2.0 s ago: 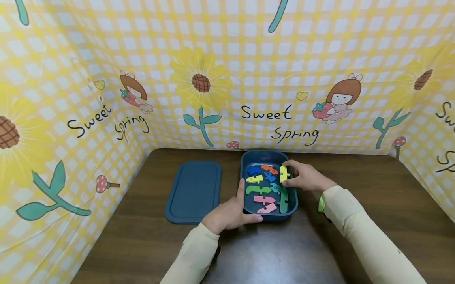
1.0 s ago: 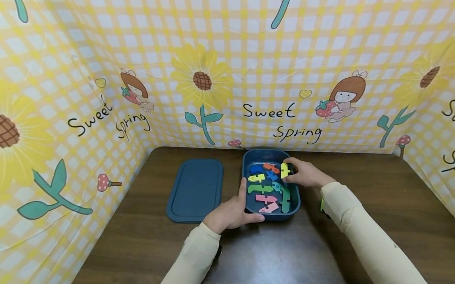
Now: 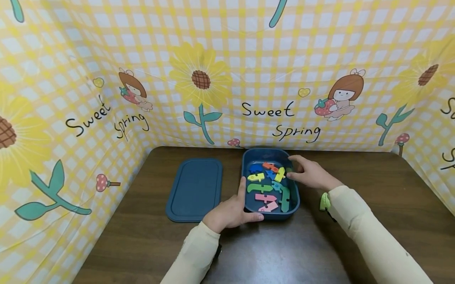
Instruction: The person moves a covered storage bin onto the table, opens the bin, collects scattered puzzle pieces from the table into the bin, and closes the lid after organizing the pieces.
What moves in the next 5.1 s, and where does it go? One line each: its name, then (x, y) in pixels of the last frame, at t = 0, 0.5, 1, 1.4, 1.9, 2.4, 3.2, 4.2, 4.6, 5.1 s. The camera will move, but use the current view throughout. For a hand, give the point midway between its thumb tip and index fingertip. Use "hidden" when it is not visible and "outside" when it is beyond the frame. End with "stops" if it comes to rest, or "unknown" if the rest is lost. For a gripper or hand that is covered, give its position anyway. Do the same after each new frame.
light green frog puzzle piece: (325, 202) (325, 202) (325, 202) (331, 202) (328, 203) (326, 202) (316, 191) (302, 179) (296, 177) (285, 177)
right hand: (280, 166) (302, 176) (325, 198) (326, 204) (323, 209) (321, 206) (312, 195) (298, 183) (293, 181) (283, 181)

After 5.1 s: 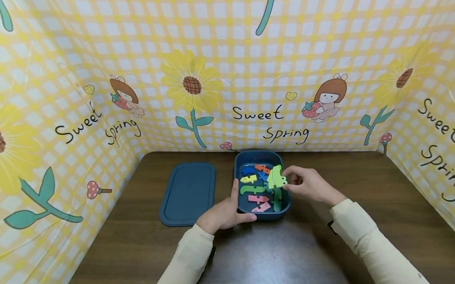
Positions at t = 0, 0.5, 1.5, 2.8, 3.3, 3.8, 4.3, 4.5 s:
light green frog puzzle piece: (276, 177) (270, 178) (259, 181) (255, 185) (253, 193) stops
left hand: (237, 195) (237, 195) (238, 195) (237, 195) (238, 195) (238, 195) (232, 193) (223, 194)
right hand: (274, 182) (267, 182) (258, 185) (253, 188) (251, 189) (252, 187) (253, 187) (249, 189)

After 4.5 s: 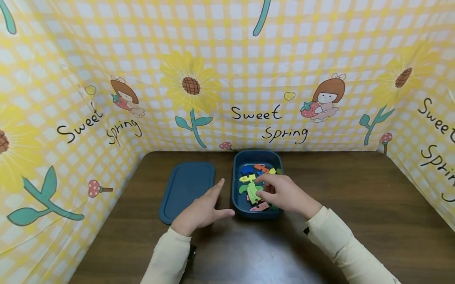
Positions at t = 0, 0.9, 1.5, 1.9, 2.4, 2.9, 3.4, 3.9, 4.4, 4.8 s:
dark blue bin lid: (188, 192) (190, 193) (187, 193) (188, 192) (188, 191) (185, 189) (184, 183) (191, 173) (221, 168) (241, 168)
left hand: (222, 194) (178, 201) (162, 207) (166, 208) (169, 206) (166, 203) (164, 198) (172, 191) (201, 184) (221, 185)
right hand: (247, 189) (206, 212) (196, 212) (193, 208) (191, 202) (189, 197) (187, 193) (195, 186) (225, 181) (245, 182)

